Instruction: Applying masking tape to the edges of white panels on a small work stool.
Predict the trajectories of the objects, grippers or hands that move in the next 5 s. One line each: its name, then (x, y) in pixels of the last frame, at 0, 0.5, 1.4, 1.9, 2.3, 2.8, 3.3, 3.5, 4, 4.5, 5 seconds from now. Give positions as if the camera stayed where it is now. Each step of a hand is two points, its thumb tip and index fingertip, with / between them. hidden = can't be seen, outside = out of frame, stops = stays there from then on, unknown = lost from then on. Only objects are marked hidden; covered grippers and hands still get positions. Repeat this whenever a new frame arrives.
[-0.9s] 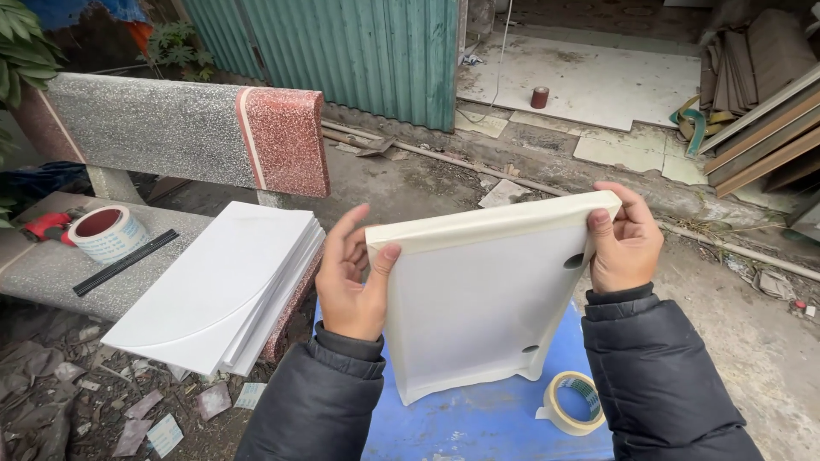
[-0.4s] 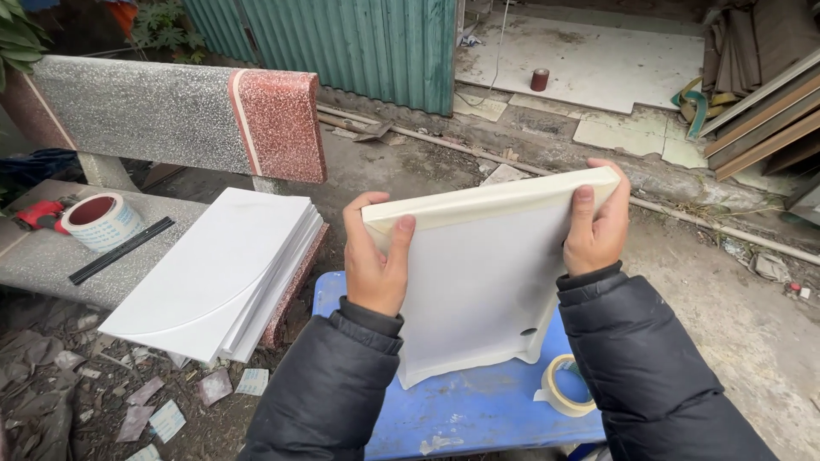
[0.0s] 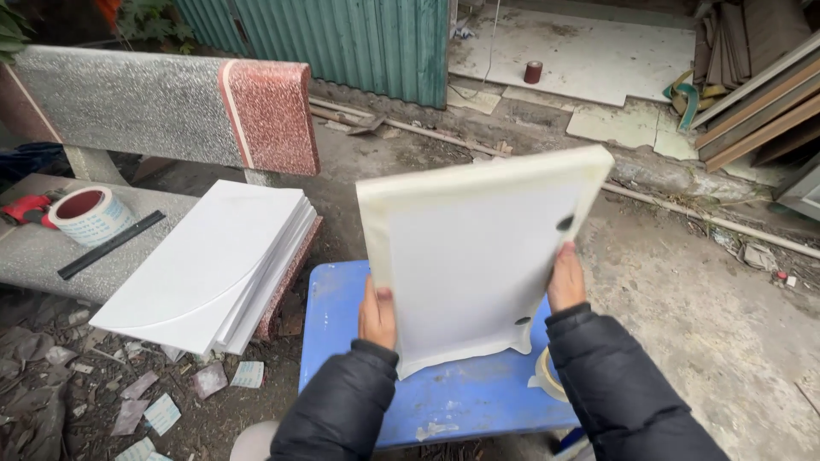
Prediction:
white panel with taped edges: (471, 262) (439, 333) (433, 325) (442, 321) (447, 331) (445, 333) (451, 338) (452, 339) (451, 338) (460, 348) (473, 314)
left hand: (375, 287)/(387, 268) (359, 288)/(368, 314) (368, 375)/(370, 375) (370, 370)/(371, 371) (371, 433)/(369, 422) (365, 427)/(353, 407) (376, 437)/(368, 420) (377, 434)/(366, 415) (384, 423)/(388, 422) (395, 425)/(387, 416) (394, 359)/(403, 329)
right hand: (572, 241)/(547, 238) (479, 267)/(486, 274) (492, 327)/(491, 335) (502, 323)/(503, 333) (508, 327)/(506, 337) (527, 386)/(526, 374) (530, 446)/(520, 424) (537, 436)/(549, 403) (543, 423)/(536, 421) (469, 279)/(495, 255) (541, 343)/(524, 311)

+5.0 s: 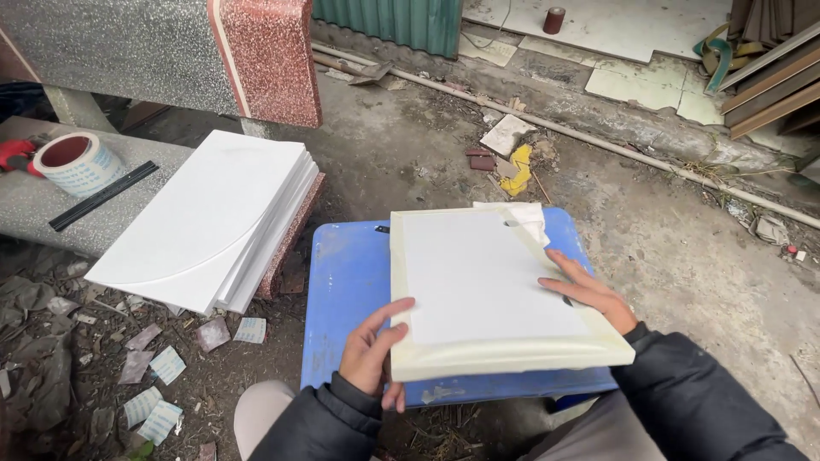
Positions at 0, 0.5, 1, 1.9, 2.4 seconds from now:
white panel with taped edges: (487, 284) (507, 131) (469, 139) (656, 104) (600, 183)
crumpled white cloth: (528, 222) (523, 283) (519, 325) (314, 293) (313, 306)
left hand: (403, 329)/(412, 298) (339, 75)/(314, 70) (302, 70)/(252, 8) (373, 224)/(384, 205) (412, 269)/(415, 221)
right hand: (556, 317)/(540, 283) (583, 133)/(638, 86) (555, 101)/(601, 103) outside (734, 262)/(706, 239)

